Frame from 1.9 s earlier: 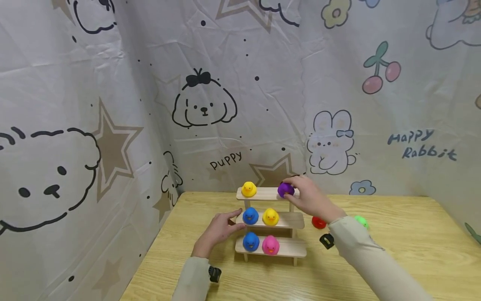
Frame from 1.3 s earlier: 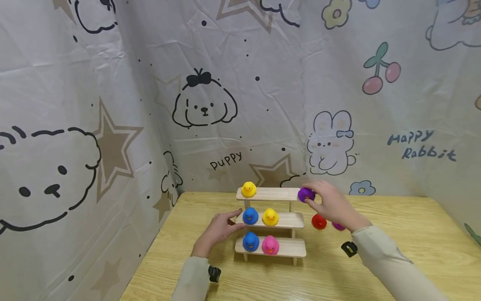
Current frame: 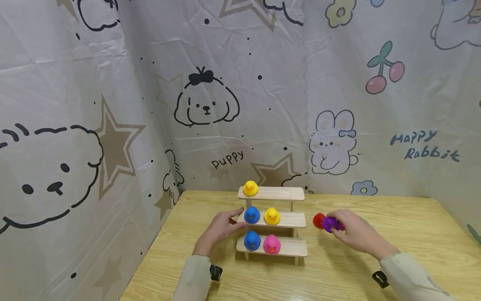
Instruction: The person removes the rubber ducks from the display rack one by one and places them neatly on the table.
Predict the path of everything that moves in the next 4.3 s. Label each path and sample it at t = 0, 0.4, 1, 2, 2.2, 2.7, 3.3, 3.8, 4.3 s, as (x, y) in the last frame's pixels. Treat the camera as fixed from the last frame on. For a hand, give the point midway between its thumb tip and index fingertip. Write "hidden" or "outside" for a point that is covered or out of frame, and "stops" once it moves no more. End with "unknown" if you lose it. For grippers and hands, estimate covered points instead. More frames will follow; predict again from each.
purple rubber duck: (331, 224) (331, 230) (330, 236) (325, 236) (325, 236) (325, 236) (323, 236) (323, 236) hidden
right hand: (326, 223) (326, 229) (326, 234) (322, 235) (322, 235) (322, 236) (318, 229) (306, 223) (294, 218)

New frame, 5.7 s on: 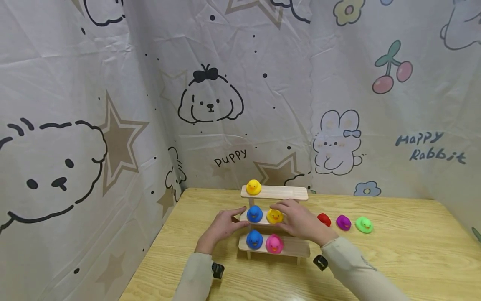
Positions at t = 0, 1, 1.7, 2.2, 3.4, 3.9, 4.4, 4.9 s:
yellow rubber duck: (275, 216) (275, 216) (281, 217) (289, 218) (324, 216) (336, 220) (346, 223) (352, 228)
right hand: (271, 215) (271, 215) (276, 217) (285, 218) (319, 216) (330, 219) (340, 222) (345, 225)

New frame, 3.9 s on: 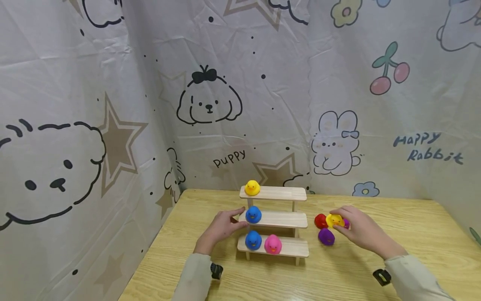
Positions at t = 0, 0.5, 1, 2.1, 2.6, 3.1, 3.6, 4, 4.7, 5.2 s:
yellow rubber duck: (334, 220) (345, 224) (350, 228) (351, 237) (349, 236) stops
right hand: (328, 219) (339, 222) (343, 225) (345, 234) (344, 234) (343, 235) (342, 235) (338, 235) (323, 237) (309, 237)

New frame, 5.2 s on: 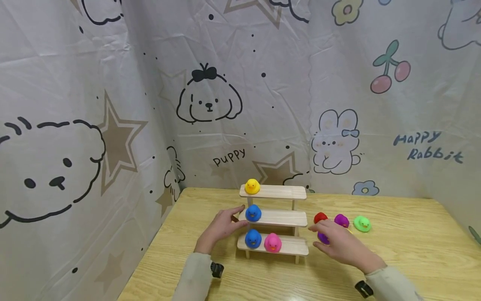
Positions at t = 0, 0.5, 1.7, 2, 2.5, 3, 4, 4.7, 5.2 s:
pink rubber duck: (273, 243) (273, 243) (273, 243) (272, 243) (272, 243) (275, 240) (295, 235) (311, 234) (327, 234)
right hand: (309, 235) (294, 239) (270, 243) (268, 243) (267, 242) (272, 239) (292, 234) (308, 233) (324, 234)

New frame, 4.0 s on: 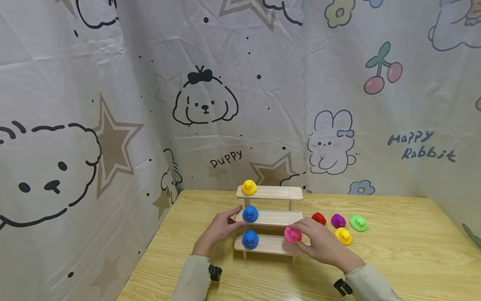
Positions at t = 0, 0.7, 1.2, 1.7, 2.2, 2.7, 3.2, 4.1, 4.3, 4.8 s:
pink rubber duck: (292, 235) (308, 234) (324, 234) (343, 231) (354, 230) (361, 233) (364, 236) stops
right hand: (289, 235) (305, 233) (321, 234) (338, 230) (347, 229) (355, 232) (359, 236) (357, 239) stops

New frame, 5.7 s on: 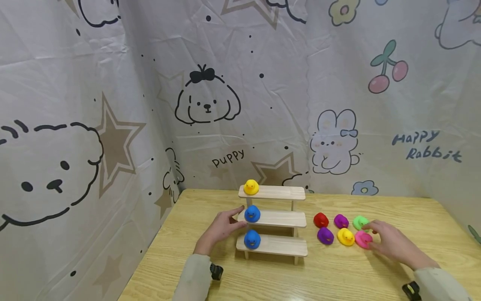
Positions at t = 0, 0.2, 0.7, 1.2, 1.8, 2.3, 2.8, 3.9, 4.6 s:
right hand: (358, 236) (355, 231) (341, 222) (324, 217) (309, 212) (294, 208) (282, 208) (261, 194) (253, 187)

